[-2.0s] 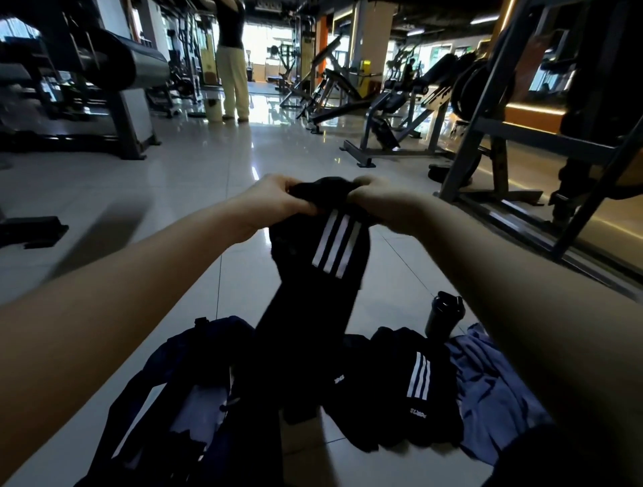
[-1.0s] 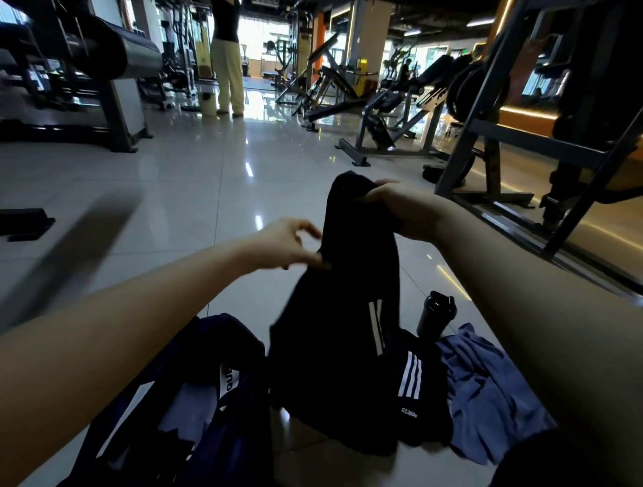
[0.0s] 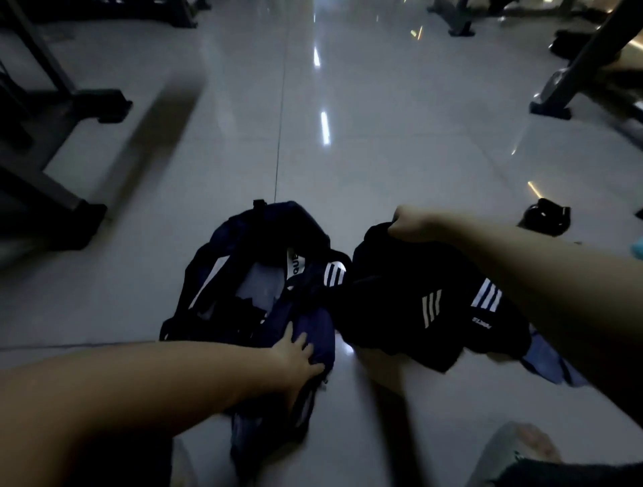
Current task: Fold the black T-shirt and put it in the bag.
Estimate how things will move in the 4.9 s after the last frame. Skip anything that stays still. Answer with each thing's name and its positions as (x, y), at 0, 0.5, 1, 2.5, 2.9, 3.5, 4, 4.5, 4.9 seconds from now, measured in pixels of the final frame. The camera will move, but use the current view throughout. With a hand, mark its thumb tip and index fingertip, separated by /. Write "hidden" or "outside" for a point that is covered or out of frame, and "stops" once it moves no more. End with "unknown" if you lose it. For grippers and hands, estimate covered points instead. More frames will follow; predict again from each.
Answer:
black T-shirt with white sleeve stripes: (400, 301) (385, 283) (377, 266) (559, 232) (391, 346) (382, 373) (379, 375) (373, 382) (371, 410)
navy duffel bag: (256, 306) (249, 275) (247, 253) (231, 234) stops
crumpled black shorts with white stripes and logo: (494, 316) (494, 316) (494, 316) (494, 316) (494, 316) (494, 316) (439, 257) (466, 249) (466, 249)
left hand: (292, 411)/(323, 357) (262, 298)/(283, 277) (293, 244)/(296, 216) unknown
right hand: (397, 229)/(399, 232) (371, 208)/(377, 217) (380, 181)/(380, 188) unknown

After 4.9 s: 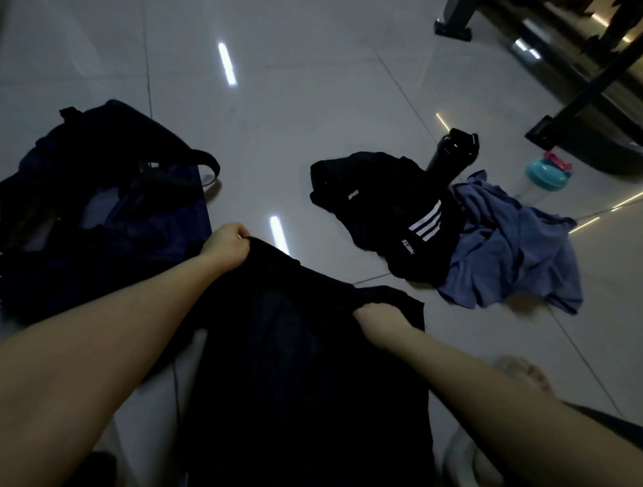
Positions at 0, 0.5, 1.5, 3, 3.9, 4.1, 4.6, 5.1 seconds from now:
black T-shirt with white sleeve stripes: (306, 387) (315, 349) (315, 329) (327, 318) (322, 324) (322, 321) (316, 334) (321, 333)
left hand: (244, 239)/(250, 241) (247, 203)/(246, 196) (299, 226)/(297, 221) (293, 248)/(281, 224) (213, 244)/(204, 233) (200, 229)/(190, 227) (194, 231)/(187, 210) (301, 296)/(291, 257)
right hand: (369, 326)/(367, 330) (418, 210)/(414, 215) (383, 230)/(386, 236) (428, 220)/(428, 208) (299, 287)/(298, 258) (275, 304)/(274, 276) (296, 337)/(283, 305) (410, 282)/(396, 258)

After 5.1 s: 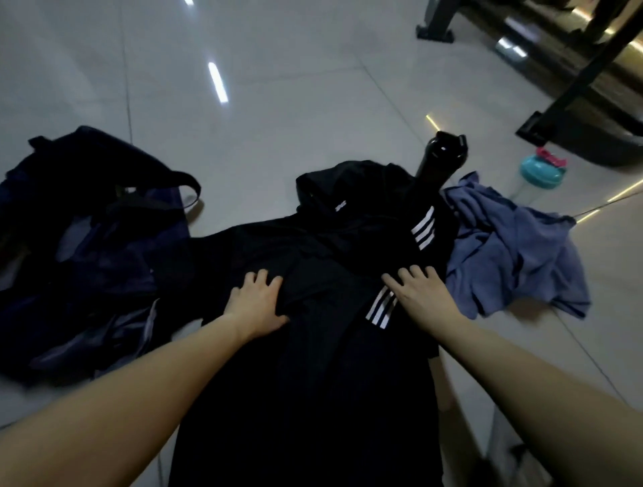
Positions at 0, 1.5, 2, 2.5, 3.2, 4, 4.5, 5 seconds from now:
black T-shirt with white sleeve stripes: (313, 356) (322, 342) (320, 319) (315, 314) (322, 339) (322, 349) (316, 338) (313, 348)
left hand: (290, 319)/(278, 276) (276, 264)/(266, 249) (257, 221)/(255, 219) (253, 192)/(247, 185) (300, 375)/(281, 325) (300, 410)/(277, 339) (255, 391)/(239, 376) (187, 402)/(159, 414)
right hand: (405, 296)/(388, 270) (468, 264)/(479, 256) (379, 208)/(381, 210) (388, 186)/(386, 185) (415, 350)/(432, 362) (433, 467)/(430, 468) (416, 458)/(411, 447) outside/(400, 480)

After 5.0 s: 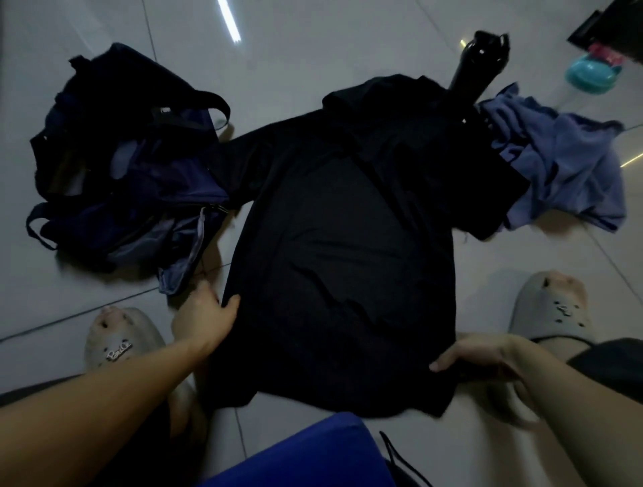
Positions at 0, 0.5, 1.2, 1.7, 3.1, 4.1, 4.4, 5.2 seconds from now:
black T-shirt with white sleeve stripes: (344, 251) (350, 252) (347, 262) (347, 267) (341, 248) (347, 227) (356, 234) (372, 260)
left hand: (237, 293)/(215, 301) (247, 324)/(249, 325) (234, 360)/(228, 353) (243, 330)/(221, 321) (276, 197)/(266, 183) (238, 123)/(231, 120) (316, 144)/(312, 134) (294, 303)/(270, 290)
right hand: (431, 376)/(419, 358) (460, 365)/(454, 376) (450, 377)/(448, 373) (464, 357)/(470, 363) (346, 223)/(354, 197) (297, 192)/(293, 174) (338, 139)/(314, 163) (367, 168)/(362, 159)

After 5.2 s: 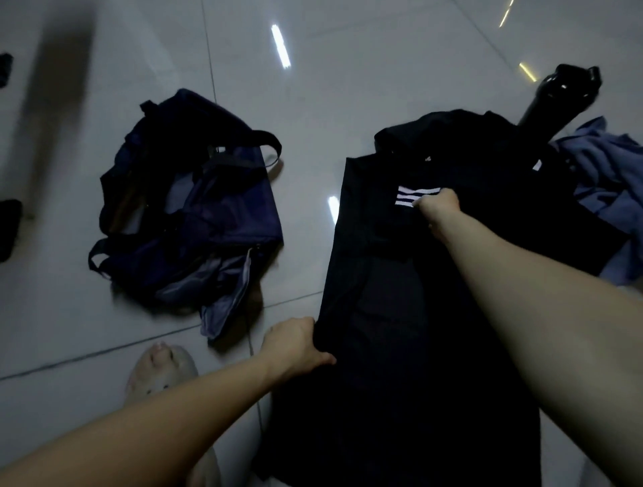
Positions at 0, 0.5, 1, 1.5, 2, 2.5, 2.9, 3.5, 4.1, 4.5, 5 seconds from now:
black T-shirt with white sleeve stripes: (427, 316) (430, 330) (427, 332) (425, 329) (424, 330) (424, 333) (425, 334) (421, 328) (424, 326) stops
left hand: (336, 357)/(312, 338) (292, 445)/(270, 435) (284, 460)/(281, 455) (318, 419)/(302, 409) (297, 426)/(296, 428) (299, 432)/(303, 431) (320, 403)/(322, 405) (311, 455)/(303, 446) (292, 476)/(284, 484) (322, 398)/(317, 387) (337, 389)/(344, 315)
right hand: (425, 211)/(419, 201) (364, 315)/(367, 318) (323, 355)/(330, 353) (339, 365)/(345, 365) (334, 394)/(322, 399) (329, 407)/(315, 422) (317, 435)/(317, 428) (337, 416)/(350, 431) (350, 361)/(357, 369) (348, 373)/(337, 330) (366, 359)/(362, 311)

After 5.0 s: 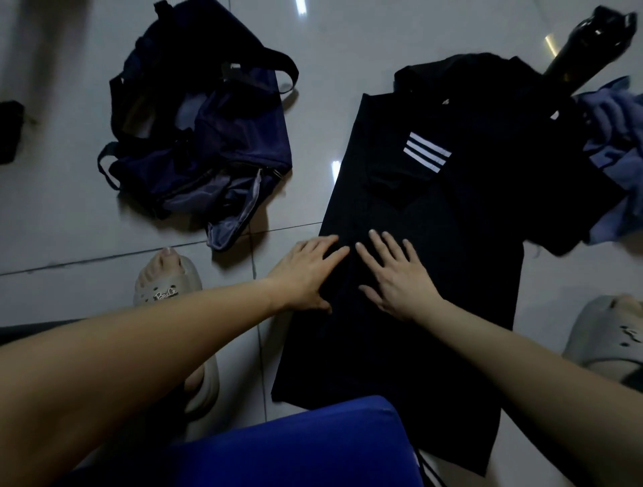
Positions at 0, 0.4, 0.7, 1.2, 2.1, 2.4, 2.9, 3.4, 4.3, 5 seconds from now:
black T-shirt with white sleeve stripes: (422, 261) (423, 264) (415, 267) (417, 252) (428, 227) (436, 219) (416, 218) (408, 216) (415, 210) (409, 250)
left hand: (332, 308)/(345, 243) (352, 307)/(356, 229) (363, 299)/(364, 221) (422, 208)/(420, 156) (463, 165)/(440, 141) (537, 97)/(530, 139) (451, 118)/(458, 123) (405, 146)/(417, 140) (414, 142)/(407, 145) (440, 207)/(428, 214)
right hand: (361, 285)/(363, 242) (380, 277)/(394, 232) (429, 255)/(436, 222) (578, 211)/(612, 193) (587, 148)/(589, 153) (509, 129)/(511, 125) (498, 139)/(502, 120) (513, 128)/(510, 129) (522, 96)/(528, 96) (522, 195)/(529, 197)

